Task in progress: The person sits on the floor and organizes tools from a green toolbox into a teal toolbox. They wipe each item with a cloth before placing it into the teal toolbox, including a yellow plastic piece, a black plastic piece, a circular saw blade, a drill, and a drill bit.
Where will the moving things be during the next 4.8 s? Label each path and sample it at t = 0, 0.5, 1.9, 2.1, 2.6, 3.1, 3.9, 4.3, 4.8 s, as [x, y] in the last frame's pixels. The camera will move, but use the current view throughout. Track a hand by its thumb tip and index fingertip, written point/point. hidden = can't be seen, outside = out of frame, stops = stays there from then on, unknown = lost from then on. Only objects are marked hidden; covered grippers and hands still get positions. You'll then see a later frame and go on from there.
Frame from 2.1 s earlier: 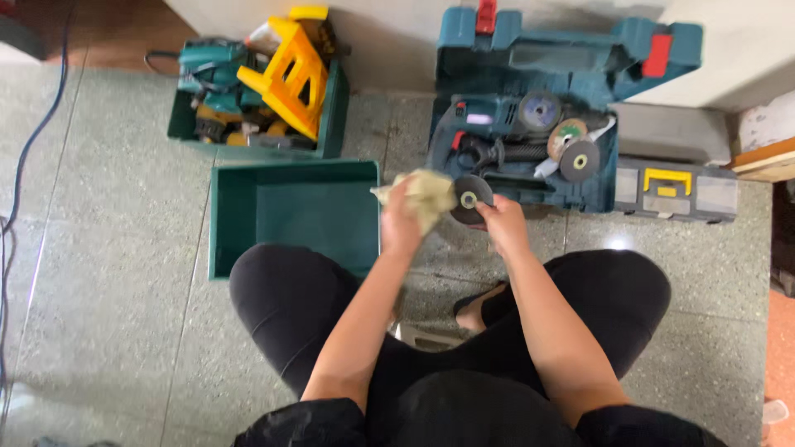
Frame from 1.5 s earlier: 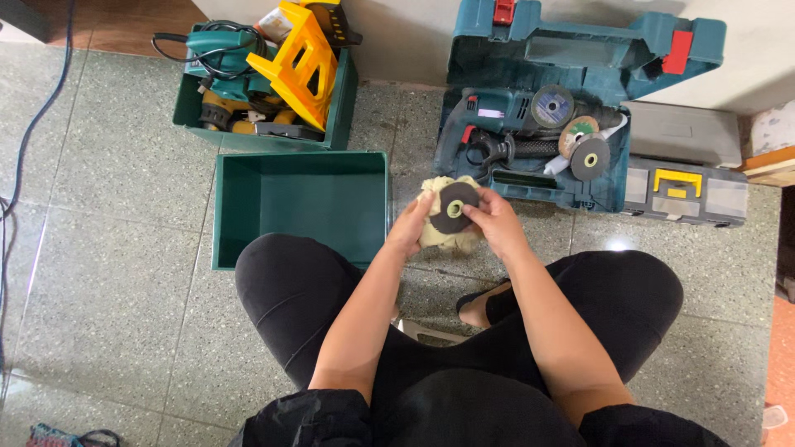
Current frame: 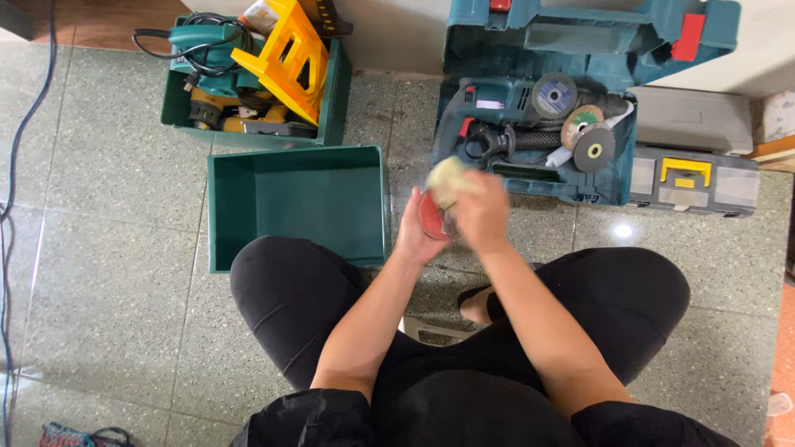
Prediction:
pale yellow cloth: [447, 181] [490, 161] [471, 189] [472, 188] [481, 189] [548, 193] [562, 180] [528, 154] [556, 159]
black disc with red and white label: [432, 216] [439, 214] [383, 216] [396, 219] [400, 212] [401, 201] stops
grinding disc with blue label: [554, 96] [554, 96] [554, 96] [554, 96] [554, 96] [554, 96] [529, 120] [519, 147] [502, 192]
open green plastic bin: [298, 207] [298, 207] [315, 214] [341, 212] [342, 204] stops
left hand: [411, 187]/[448, 179] [410, 187]/[445, 180] [371, 208]/[376, 205] [389, 210]/[389, 208] [394, 207]/[392, 210] [491, 149]/[486, 137] [511, 113]/[512, 119] [498, 180]/[501, 156] [468, 207]/[468, 181]
right hand: [461, 192]/[450, 181] [478, 180]/[474, 166] [473, 198]/[469, 177] [472, 197]/[470, 175] [480, 198]/[479, 177] [544, 199]/[545, 181] [561, 187]/[562, 163] [536, 171]/[535, 156] [548, 186]/[545, 157]

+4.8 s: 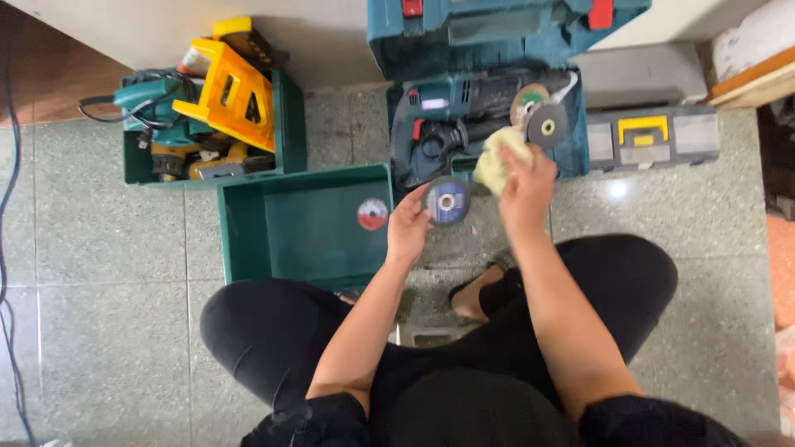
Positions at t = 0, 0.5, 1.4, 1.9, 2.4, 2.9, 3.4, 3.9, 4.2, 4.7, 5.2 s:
pale yellow cloth: [499, 159] [429, 210] [436, 199] [492, 173] [455, 191] [447, 185] [492, 171] [545, 146] [535, 147] [495, 145] [421, 196]
grinding disc with blue label: [447, 202] [439, 209] [423, 222] [379, 201] [369, 215] [320, 222] stops
brown disc with green label: [530, 104] [530, 104] [530, 104] [530, 104] [530, 104] [530, 104] [530, 104] [515, 115] [481, 110] [442, 183] [428, 199]
open green plastic bin: [308, 227] [308, 227] [308, 227] [308, 227] [308, 227] [287, 242] [256, 246] stops
left hand: [431, 216]/[427, 190] [429, 219]/[426, 190] [402, 199]/[437, 188] [355, 194]/[387, 186] [382, 212]/[356, 208] [377, 218]/[364, 196] [407, 180]/[388, 150] [499, 132]/[494, 135] [466, 127]/[461, 125] [428, 201]/[430, 180] [414, 213]/[411, 191]
right hand: [497, 186]/[488, 158] [463, 213]/[459, 204] [448, 222]/[447, 213] [490, 190]/[480, 166] [466, 200]/[454, 174] [456, 194]/[446, 167] [499, 183]/[495, 152] [547, 158]/[555, 128] [533, 159]/[542, 131] [491, 170]/[487, 158] [441, 209]/[441, 198]

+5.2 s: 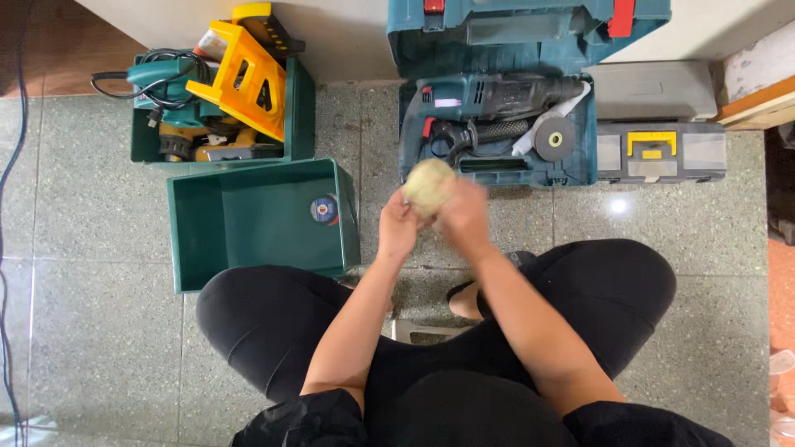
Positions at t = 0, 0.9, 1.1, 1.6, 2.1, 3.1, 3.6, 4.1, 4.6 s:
pale yellow cloth: [429, 185] [430, 191] [416, 200] [429, 184] [453, 181] [450, 199] [451, 223] [519, 193] [531, 179]
brown disc with green label: [436, 188] [410, 217] [412, 229] [410, 215] [400, 210] [320, 230] [321, 215] stops
left hand: [420, 203]/[418, 181] [371, 191]/[424, 180] [373, 192]/[422, 180] [377, 188]/[422, 177] [361, 190]/[400, 175] [317, 239]/[306, 237] [328, 178]/[311, 167] [521, 161]/[516, 147] [532, 142]/[521, 136]
right hand: [448, 200]/[449, 188] [434, 207]/[435, 202] [436, 204]/[434, 201] [438, 199]/[436, 190] [449, 200]/[439, 186] [458, 207]/[442, 186] [455, 223]/[442, 212] [521, 201]/[512, 179] [534, 187]/[527, 162]

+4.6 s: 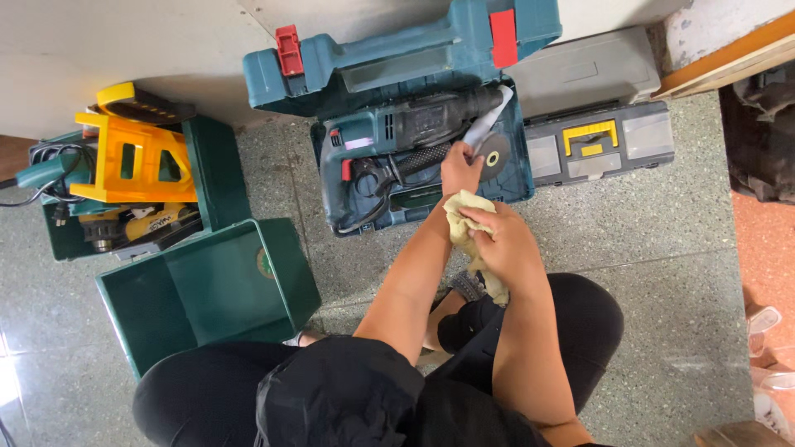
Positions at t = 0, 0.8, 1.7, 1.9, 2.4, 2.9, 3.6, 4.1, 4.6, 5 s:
pale yellow cloth: [467, 226] [422, 193] [349, 290] [374, 244] [331, 293] [391, 253] [401, 279] [337, 288] [390, 238] [390, 234]
perforated metal grinding disc: hidden [344, 244] [297, 303] [319, 305] [319, 293] [296, 303] hidden hidden hidden [342, 298]
black disc with red and white label: [492, 158] [384, 237] [366, 289] [363, 301] [355, 296] [348, 290] [362, 274] [360, 272] [359, 270] [366, 271]
left hand: [482, 157]/[470, 152] [373, 243]/[361, 220] [294, 258]/[329, 231] [302, 255]/[342, 231] [302, 261]/[345, 236] [283, 263]/[311, 234] [336, 260]/[342, 234] [328, 261]/[339, 234] [326, 256]/[341, 233] [369, 283]/[362, 241]
right hand: [472, 233]/[460, 208] [427, 213]/[427, 202] [385, 309]/[352, 297] [388, 276]/[356, 269] [361, 286]/[348, 291] [384, 273]/[380, 255] [371, 271]/[385, 253] [364, 285]/[340, 295] [378, 262]/[369, 249] [392, 256]/[366, 241]

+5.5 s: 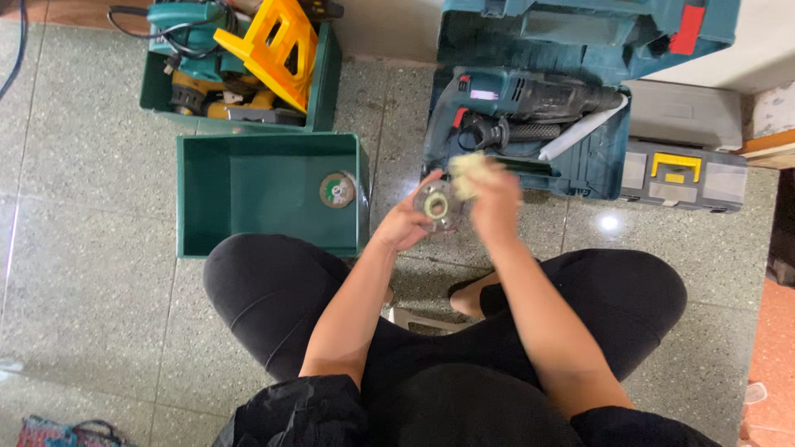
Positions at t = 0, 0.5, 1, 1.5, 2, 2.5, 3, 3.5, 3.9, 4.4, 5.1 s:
pale yellow cloth: [468, 174] [493, 168] [446, 184] [417, 206] [455, 192] [484, 183] [493, 180] [485, 180] [472, 154] [519, 162] [477, 187]
perforated metal grinding disc: [436, 206] [434, 206] [415, 201] [363, 194] [326, 189] [339, 181] stops
black disc with red and white label: [448, 209] [456, 212] [450, 209] [445, 206] [440, 204] [440, 204] [448, 205] [446, 218] [454, 206] [470, 185] [363, 154]
left hand: [432, 221]/[438, 178] [396, 183]/[436, 173] [386, 181]/[427, 170] [388, 176]/[420, 161] [311, 193]/[302, 188] [316, 182]/[330, 187] [451, 201]/[441, 190] [452, 214]/[454, 217] [465, 182]/[477, 172] [451, 178]/[459, 166] [340, 152]/[343, 132]
right hand: [474, 195]/[460, 181] [477, 200]/[464, 174] [459, 207]/[451, 191] [435, 231]/[419, 226] [464, 209]/[447, 186] [489, 193]/[482, 165] [496, 188]/[497, 164] [488, 185]/[491, 155] [490, 183]/[471, 158] [534, 155]/[522, 160] [490, 199]/[478, 170]

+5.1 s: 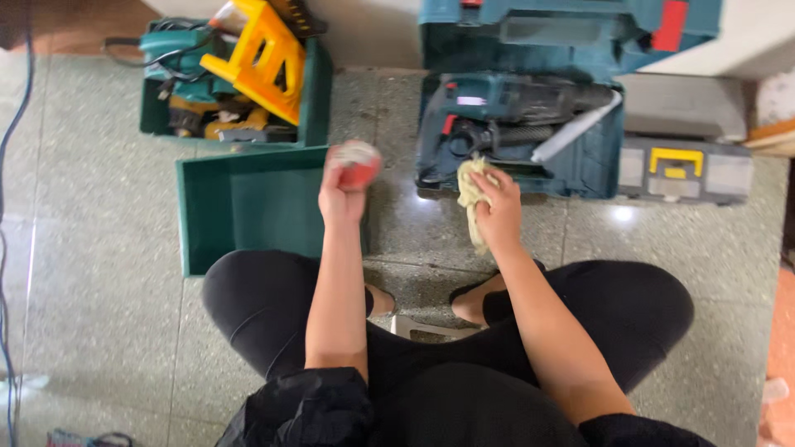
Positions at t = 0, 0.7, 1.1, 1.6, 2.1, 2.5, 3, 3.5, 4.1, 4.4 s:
pale yellow cloth: [473, 192] [470, 196] [490, 213] [492, 216] [513, 203] [524, 194] [522, 195] [555, 146] [505, 151] [512, 158]
black disc with red and white label: [356, 165] [339, 193] [331, 206] stops
translucent white plastic tube: [576, 129] [576, 129] [576, 129] [576, 129] [576, 129] [575, 105] [577, 114] [547, 152] [519, 175] [500, 200]
left hand: [335, 164]/[337, 143] [323, 180]/[316, 179] [431, 140]/[435, 140] [472, 154]/[471, 122] [523, 163]/[513, 142] [523, 151]/[513, 140] [532, 155]/[518, 157] [499, 169]/[499, 183] [450, 211]/[467, 202] [443, 234]/[460, 229]
right hand: [487, 203]/[473, 175] [478, 197]/[468, 171] [492, 204]/[489, 175] [496, 207]/[489, 183] [520, 198]/[517, 174] [529, 194]/[533, 167] [526, 193]/[528, 163] [541, 167]/[544, 144] [491, 184]/[493, 164] [526, 169]/[539, 141]

